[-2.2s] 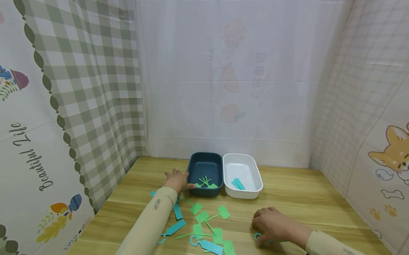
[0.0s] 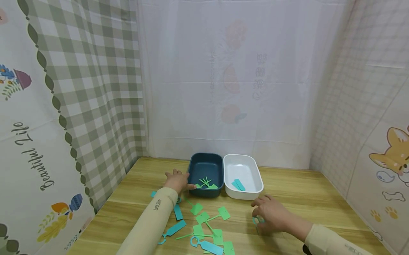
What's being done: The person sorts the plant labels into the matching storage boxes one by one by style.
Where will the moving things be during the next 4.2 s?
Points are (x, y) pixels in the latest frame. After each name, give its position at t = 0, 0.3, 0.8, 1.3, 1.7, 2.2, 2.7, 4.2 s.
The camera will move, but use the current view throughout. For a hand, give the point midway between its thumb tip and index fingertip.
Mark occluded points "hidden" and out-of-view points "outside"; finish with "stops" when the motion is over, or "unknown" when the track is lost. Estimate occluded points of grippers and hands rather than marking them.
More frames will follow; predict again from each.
blue ring-top plant label: (258, 220) (256, 210) (249, 188) (245, 175) (244, 174) (245, 180) (247, 191) (247, 191)
right hand: (261, 225) (257, 213) (251, 192) (247, 178) (247, 176) (247, 181) (254, 181) (261, 190)

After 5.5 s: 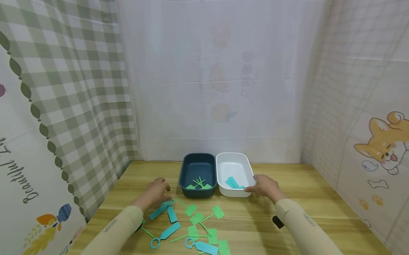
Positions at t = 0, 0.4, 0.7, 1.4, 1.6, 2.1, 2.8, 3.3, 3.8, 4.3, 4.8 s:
blue ring-top plant label: (159, 210) (159, 210) (159, 210) (160, 209) (160, 209) (161, 206) (176, 188) (199, 179) (215, 175) (228, 174) (232, 176)
left hand: (173, 197) (162, 213) (154, 222) (156, 220) (156, 220) (156, 216) (172, 195) (192, 186) (210, 181) (223, 180) (227, 182)

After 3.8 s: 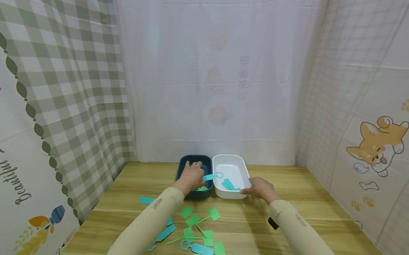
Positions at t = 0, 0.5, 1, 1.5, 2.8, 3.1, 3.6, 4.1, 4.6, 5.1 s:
blue ring-top plant label: (211, 176) (224, 176) (228, 178) (228, 184) stops
left hand: (206, 183) (219, 182) (223, 184) (222, 183) (170, 177) (159, 186) (146, 199) (144, 204) (143, 202) (145, 208)

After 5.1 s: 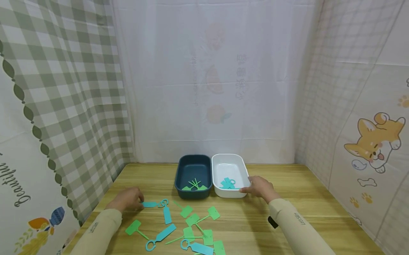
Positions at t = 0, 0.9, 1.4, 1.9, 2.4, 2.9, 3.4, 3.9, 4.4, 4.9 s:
blue ring-top plant label: (151, 205) (151, 204) (151, 200) (151, 193) (152, 186) (159, 184) (170, 183) (179, 184) (190, 185) (199, 183)
blue ring-top plant label: (167, 215) (167, 215) (167, 210) (167, 205) (167, 199) (174, 195) (182, 195) (190, 199) (205, 206) (205, 206)
left hand: (145, 208) (143, 208) (142, 207) (143, 199) (145, 192) (153, 189) (163, 188) (172, 188) (182, 188) (192, 187)
right hand: (248, 187) (248, 187) (248, 187) (248, 188) (248, 188) (247, 189) (247, 187) (238, 181) (224, 194) (246, 185)

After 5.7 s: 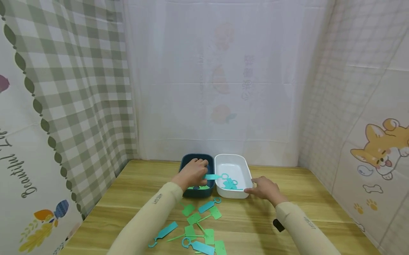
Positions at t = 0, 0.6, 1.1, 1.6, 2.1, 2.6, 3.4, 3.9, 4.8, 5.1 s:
blue ring-top plant label: (213, 177) (228, 176) (233, 187) stops
left hand: (206, 181) (222, 181) (225, 178) (209, 177) (184, 180) (160, 192) (143, 214) (140, 225) (139, 221) (136, 220)

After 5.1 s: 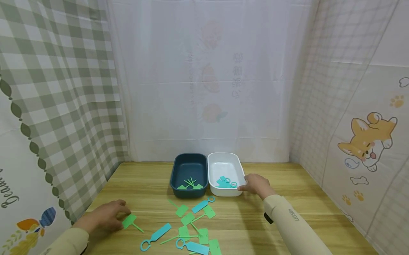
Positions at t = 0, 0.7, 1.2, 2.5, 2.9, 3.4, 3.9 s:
green T-shaped plant label: (130, 220) (130, 219) (131, 218) (151, 195) (162, 186) (172, 180) (182, 177)
left hand: (128, 223) (131, 221) (132, 222) (151, 200) (163, 190) (174, 184) (183, 182)

